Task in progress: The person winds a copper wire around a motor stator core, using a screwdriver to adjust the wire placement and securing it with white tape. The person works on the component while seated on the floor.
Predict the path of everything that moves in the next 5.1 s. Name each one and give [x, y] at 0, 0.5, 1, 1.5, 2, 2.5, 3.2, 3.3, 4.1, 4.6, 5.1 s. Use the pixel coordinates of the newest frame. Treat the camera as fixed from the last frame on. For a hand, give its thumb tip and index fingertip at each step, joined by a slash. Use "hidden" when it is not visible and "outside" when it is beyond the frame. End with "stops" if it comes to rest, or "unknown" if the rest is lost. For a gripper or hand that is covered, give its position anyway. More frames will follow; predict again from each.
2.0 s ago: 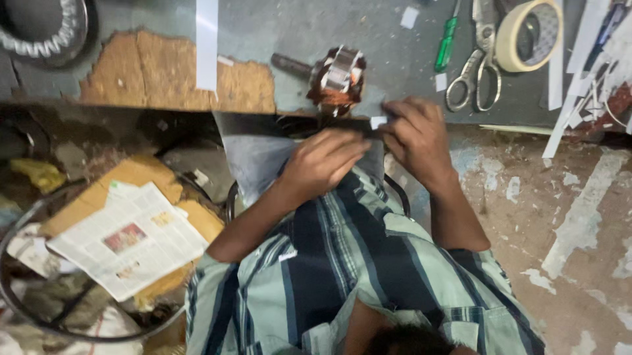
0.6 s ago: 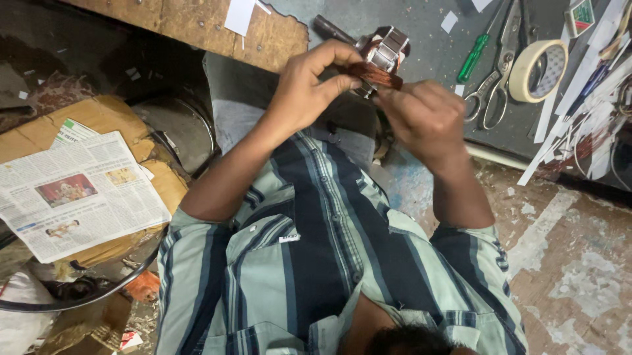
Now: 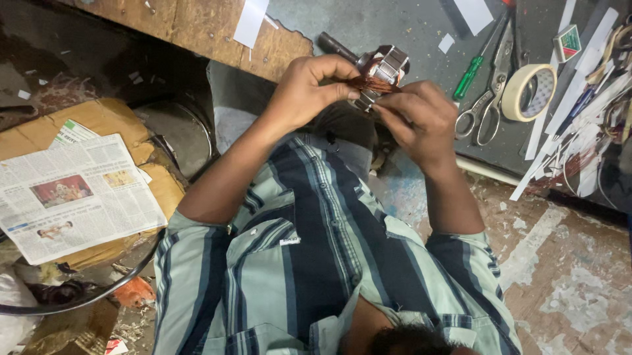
copper-wound motor core with shaft: [381, 73] [382, 76] [389, 73] [391, 87] [393, 82] [392, 84] [401, 94] [396, 96] [388, 90] [389, 89] [387, 84]
left hand: [354, 94]/[358, 79] [354, 106]/[358, 93] [359, 100]/[360, 79] [374, 85]/[391, 59] [368, 85]/[365, 89] [375, 91]/[365, 96] [374, 90]/[380, 58] [373, 92]/[387, 64] [367, 71]/[372, 62] [341, 84]/[375, 76] [362, 81]/[374, 52]
right hand: [378, 106]/[389, 100] [387, 110]/[399, 97] [397, 105]/[406, 95] [401, 88]/[404, 81] [384, 100]/[387, 93] [369, 128]/[384, 119] [396, 103]/[406, 96] [396, 97]/[403, 88] [393, 88]/[401, 82] [402, 100]/[402, 83] [386, 91]/[397, 84]

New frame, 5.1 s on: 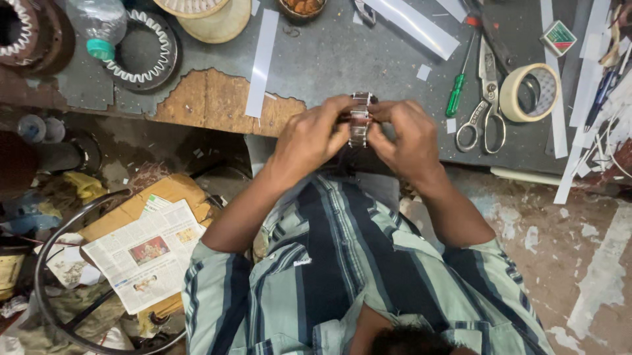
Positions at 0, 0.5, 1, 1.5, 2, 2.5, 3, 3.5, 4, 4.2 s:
small white insulation paper piece: [424, 72] [424, 72] [424, 72] [424, 72] [403, 102] [384, 129] [367, 155] [376, 109] [371, 113] [373, 115]
left hand: [347, 121]/[348, 97] [353, 103]/[358, 93] [346, 109]/[345, 99] [346, 109]/[344, 100] [311, 123]/[330, 103] [368, 179]/[376, 159] [355, 161]/[356, 147] [349, 132]/[339, 103] [353, 136]/[348, 109] [353, 136]/[348, 109]
right hand: [373, 123]/[380, 116] [376, 109]/[380, 100] [369, 108]/[375, 103] [373, 111]/[377, 106] [403, 97]/[405, 81] [387, 168]/[389, 159] [372, 160]/[375, 149] [388, 108]/[388, 104] [378, 112]/[378, 107] [379, 114]/[378, 106]

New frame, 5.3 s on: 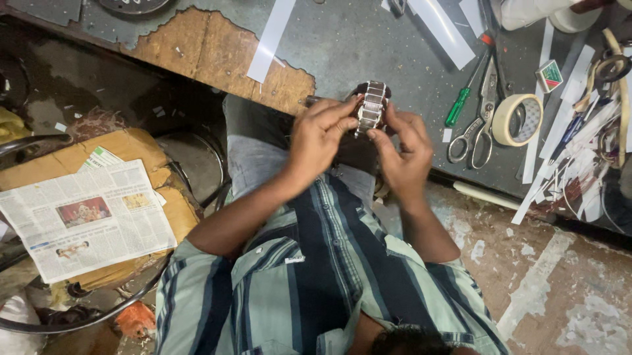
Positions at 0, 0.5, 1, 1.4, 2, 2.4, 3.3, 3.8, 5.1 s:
copper-wound motor core with shaft: [370, 106] [375, 104] [403, 113] [406, 115] [405, 106] stops
brown cardboard tape core ring: hidden hidden [359, 101] [349, 59] stops
left hand: [352, 120]/[352, 101] [328, 79]/[315, 39] [362, 143]/[361, 132] [379, 109]/[389, 89] [367, 151]/[378, 137] [403, 145]/[419, 141] [419, 159]/[442, 131] [394, 110]/[396, 101] [409, 198]/[428, 180]
right hand: [381, 130]/[392, 110] [416, 94]/[439, 41] [379, 132]/[418, 91] [358, 141]/[426, 104] [391, 143]/[404, 133] [423, 159]/[425, 144] [403, 138]/[407, 137] [429, 113]/[431, 106] [486, 255]/[462, 270]

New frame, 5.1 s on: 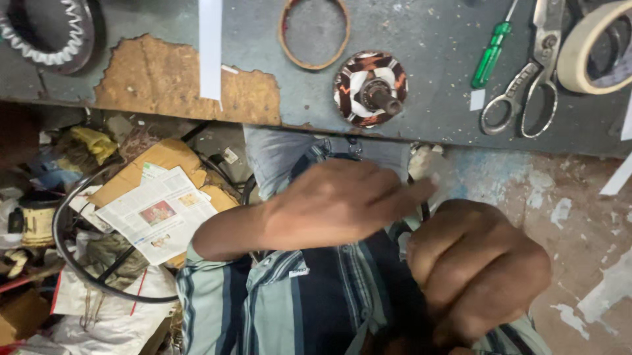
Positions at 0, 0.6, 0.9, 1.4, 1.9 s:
left hand: [394, 215]/[420, 189] [381, 137]/[390, 130] [346, 179]/[358, 175] [354, 106]/[361, 91] [350, 97]/[380, 68]
right hand: [475, 327]/[452, 330] [508, 276]/[481, 253] [357, 149]/[353, 135] [398, 81]/[400, 70] [382, 65]/[382, 53]

